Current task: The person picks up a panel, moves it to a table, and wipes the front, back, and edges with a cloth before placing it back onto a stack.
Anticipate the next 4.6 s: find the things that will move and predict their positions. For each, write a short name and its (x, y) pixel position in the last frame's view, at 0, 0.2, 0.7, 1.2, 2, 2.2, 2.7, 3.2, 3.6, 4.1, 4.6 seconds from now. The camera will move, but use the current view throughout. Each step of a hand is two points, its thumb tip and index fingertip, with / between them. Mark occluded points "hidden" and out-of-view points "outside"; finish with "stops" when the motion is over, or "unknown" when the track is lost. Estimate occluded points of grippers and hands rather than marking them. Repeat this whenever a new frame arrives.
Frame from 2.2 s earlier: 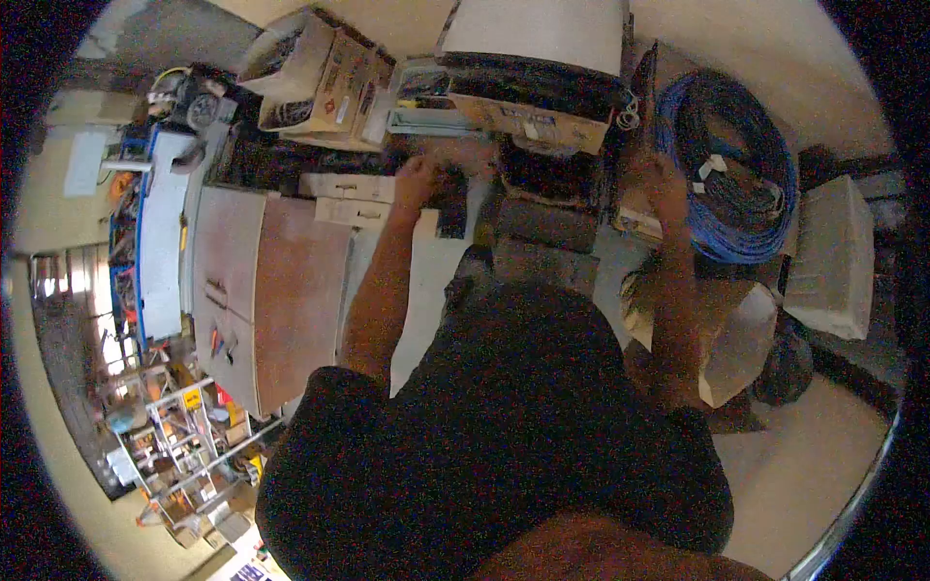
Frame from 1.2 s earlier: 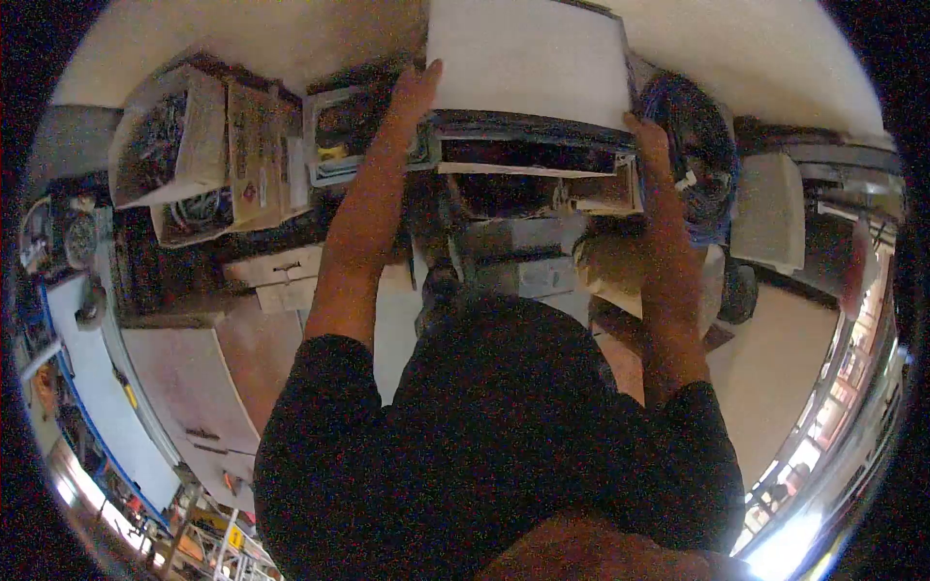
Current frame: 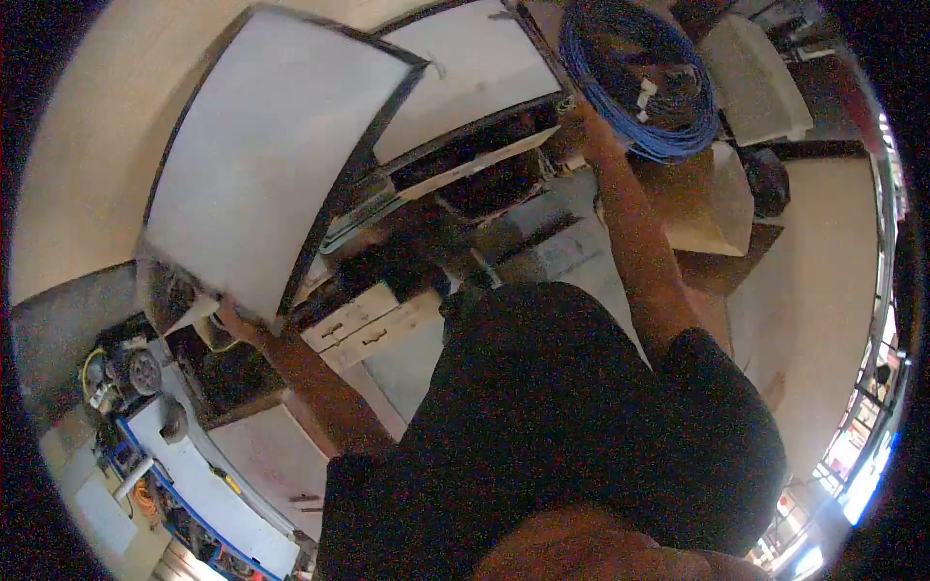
white panel with black frame: (269, 163) (241, 219) (248, 268) (264, 260) (431, 98) (445, 76) (475, 106) (211, 92) stops
white panel with black frame and hinged clear cover: (465, 76) (465, 76) (443, 72) (422, 78) (698, 198) (690, 202) (696, 260) (699, 364) (681, 356) (716, 465) (741, 395)
left hand: (223, 294)/(225, 280) (232, 353)/(233, 338) (273, 370)/(246, 373) (295, 368)/(268, 371) (340, 163)/(345, 158) (361, 130)/(369, 128) (422, 139)/(411, 131) (615, 337)/(593, 298) (614, 315)/(613, 288) (617, 281)/(646, 248) (724, 321)/(726, 284)
right hand: (580, 94)/(565, 104) (563, 75)/(550, 84) (557, 63)/(554, 69) (528, 70)/(517, 68) (758, 281)/(752, 257) (749, 294)/(743, 268) (735, 324)/(729, 305) (698, 408)/(688, 397) (721, 465)/(732, 457) (740, 478)/(734, 477) (738, 488)/(742, 485)

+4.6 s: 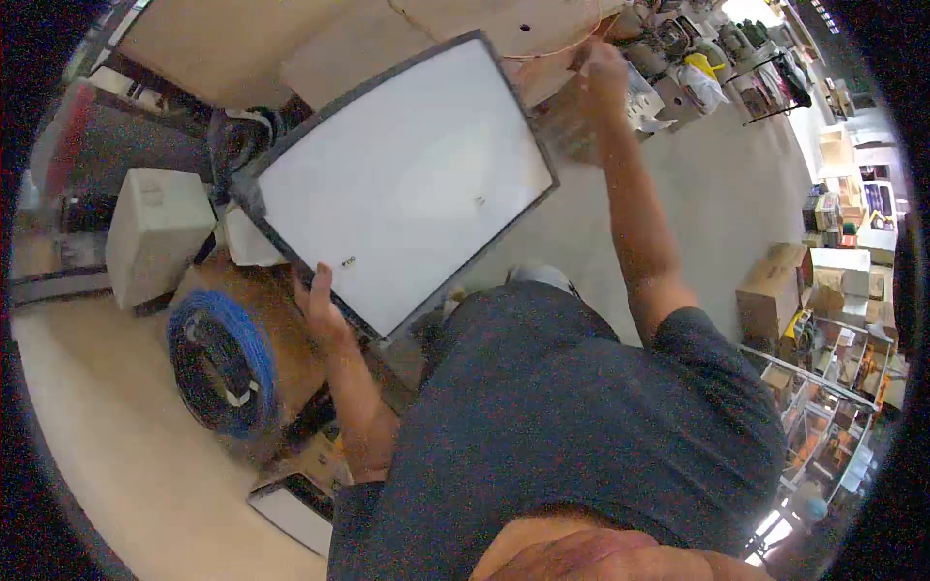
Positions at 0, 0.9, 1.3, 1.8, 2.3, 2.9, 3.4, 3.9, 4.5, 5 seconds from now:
white panel with black frame and hinged clear cover: (400, 182) (369, 147) (387, 101) (391, 110) (367, 114) (350, 115) (350, 110) (349, 112) (347, 116) (337, 117)
left hand: (321, 266)/(307, 250) (306, 239)/(310, 232) (314, 202)/(319, 194) (343, 181)/(357, 176) (366, 198)/(392, 192) (353, 199)/(353, 198) (348, 163)/(344, 162) (361, 177)/(353, 167) (344, 182)/(339, 168) (283, 180)/(280, 173)
right hand: (592, 57)/(587, 51) (542, 162)/(536, 158) (534, 49)/(520, 42) (430, 58)/(435, 64) (361, 90)/(373, 92) (355, 87)/(367, 86) (365, 83)/(380, 81) (360, 80)/(377, 82) (365, 83)/(380, 79) (371, 77)/(388, 80)

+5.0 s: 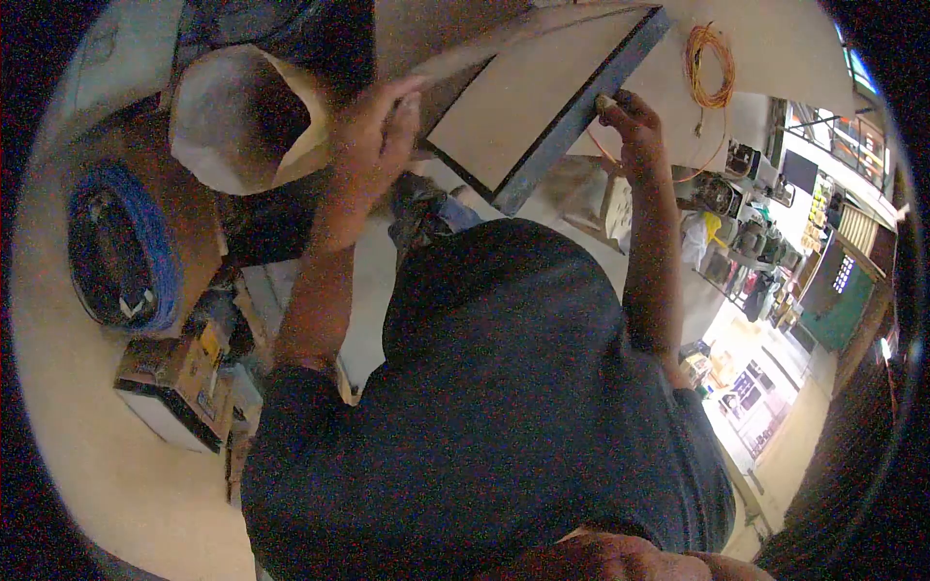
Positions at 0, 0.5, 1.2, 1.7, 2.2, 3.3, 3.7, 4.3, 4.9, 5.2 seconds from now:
white panel with black frame and hinged clear cover: (545, 102) (552, 94) (550, 91) (580, 81) (620, 77) (669, 156) (723, 207) (633, 149) (684, 157) (614, 95)
left hand: (422, 107)/(421, 83) outside outside unknown
right hand: (605, 98)/(602, 105) (601, 99)/(628, 82) (597, 105)/(587, 108) (623, 106)/(620, 108) (657, 125)/(661, 115) (688, 137)/(685, 108) (625, 105)/(627, 82) (565, 92)/(576, 62) (660, 83)/(672, 51) (652, 98)/(651, 78)

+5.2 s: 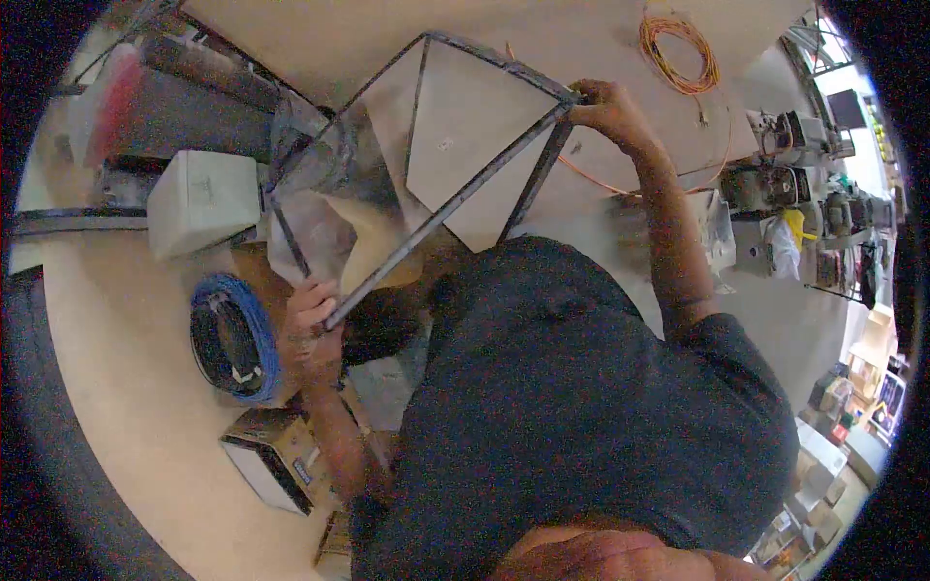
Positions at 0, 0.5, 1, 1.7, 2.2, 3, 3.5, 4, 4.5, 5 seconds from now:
white panel with black frame and hinged clear cover: (487, 142) (478, 150) (465, 140) (410, 155) (339, 131) (368, 107) (421, 109) (413, 156) (391, 146) (386, 131)
left hand: (340, 305)/(330, 301) (412, 285)/(396, 273) (426, 277)/(416, 267) (337, 196)/(330, 198) (276, 148)/(259, 170) (313, 221)/(299, 217) (366, 147)/(373, 145) (303, 165)/(313, 148) (302, 131)/(292, 132) (301, 124)/(298, 124)
right hand: (563, 120)/(564, 103) (553, 99)/(556, 94) (544, 92)/(545, 89) (534, 169)/(526, 161) (467, 164)/(471, 135) (601, 18)/(583, 17) outside (534, 7)/(522, 39) outside/(477, 9) outside

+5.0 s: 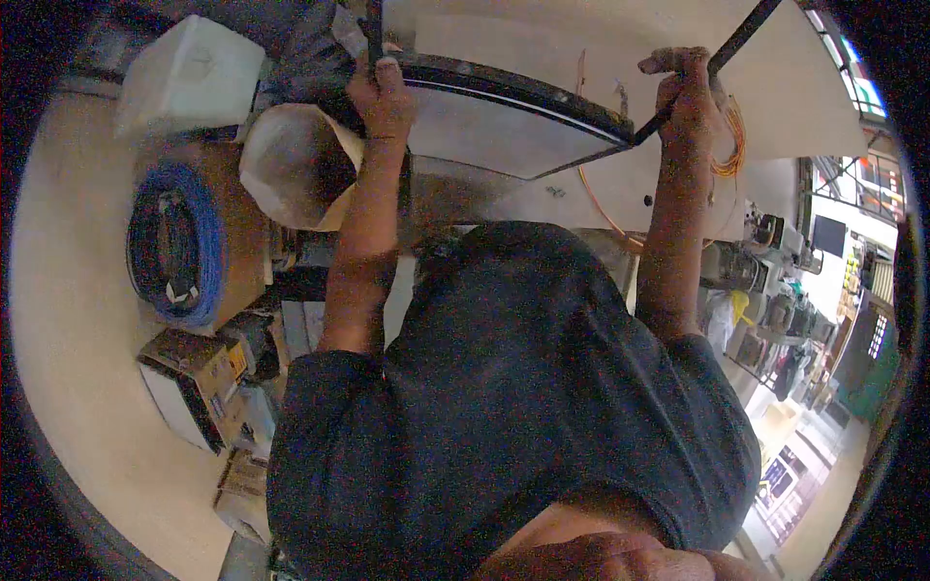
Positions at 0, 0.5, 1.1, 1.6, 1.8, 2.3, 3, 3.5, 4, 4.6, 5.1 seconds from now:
white panel with black frame: (177, 410) (177, 410) (177, 410) (177, 410) (177, 410) (177, 410) (177, 410) (177, 410) (177, 410) (161, 399) (147, 414)
white panel with black frame and hinged clear cover: (509, 128) (502, 99) (495, 80) (449, 74) (432, 91) (392, 244) (292, 470) (261, 480) (269, 475) (384, 483) (305, 510)
left hand: (402, 60)/(388, 53) (427, 69)/(415, 64) (406, 86)/(415, 94) (331, 79)/(344, 88) (325, 107)/(333, 119) (310, 288)/(305, 283) (314, 445)/(323, 423) (305, 465)/(305, 444) (313, 477)/(318, 458) (390, 509)/(395, 492) (334, 522)/(337, 507)
right hand: (694, 47)/(661, 55) (696, 19)/(697, 0) (594, 99)/(584, 82) (553, 139)/(552, 130) (531, 139)/(531, 138) (556, 189)/(570, 179) (506, 185)/(501, 178) (385, 247)/(386, 241) (232, 292)/(235, 290) (184, 400)/(169, 380) (143, 392)/(145, 385)

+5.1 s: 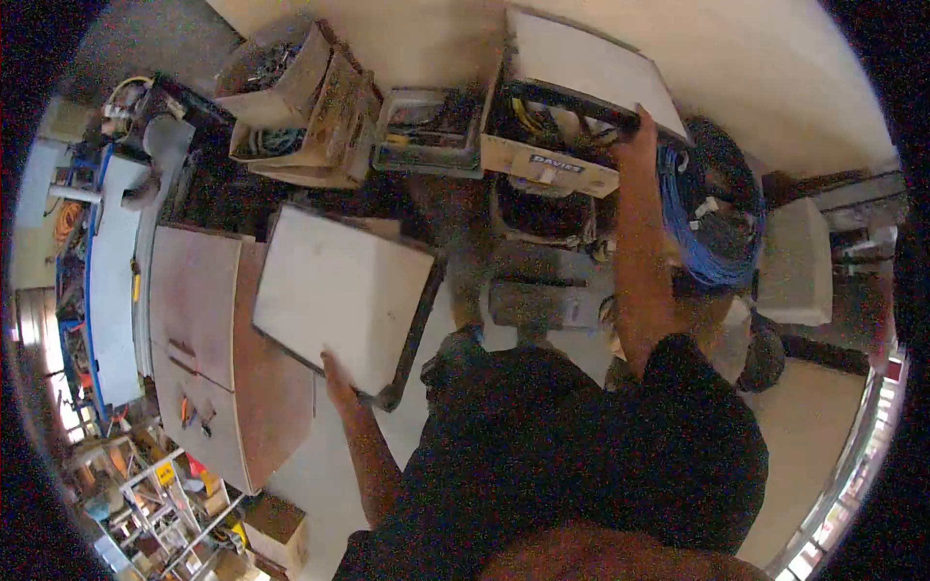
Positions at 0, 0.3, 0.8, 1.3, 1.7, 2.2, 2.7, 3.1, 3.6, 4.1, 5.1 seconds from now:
white panel with black frame: (593, 73) (730, 150) (705, 350) (671, 380) (682, 412) (661, 503) (623, 517) (491, 567) outside outside outside
white panel with black frame and hinged clear cover: (346, 302) (448, 169) (688, 121) (744, 273) (744, 273) (744, 273) hidden hidden hidden hidden hidden
left hand: (326, 354)/(339, 344) (391, 220)/(407, 212) (581, 106)/(577, 129) (604, 108)/(600, 121) (621, 330)/(616, 333) (672, 465)/(657, 461) (660, 468)/(655, 473) (551, 552)/(549, 546) outside outside outside
right hand: (635, 107)/(627, 107) (752, 229)/(740, 217) (693, 416)/(690, 409) (641, 442)/(638, 437) (639, 455)/(634, 446) (643, 492)/(645, 480) (622, 479)/(603, 499) (549, 543)/(510, 556) (356, 523)/(339, 506) (267, 539)/(285, 536) (263, 573)/(271, 571)

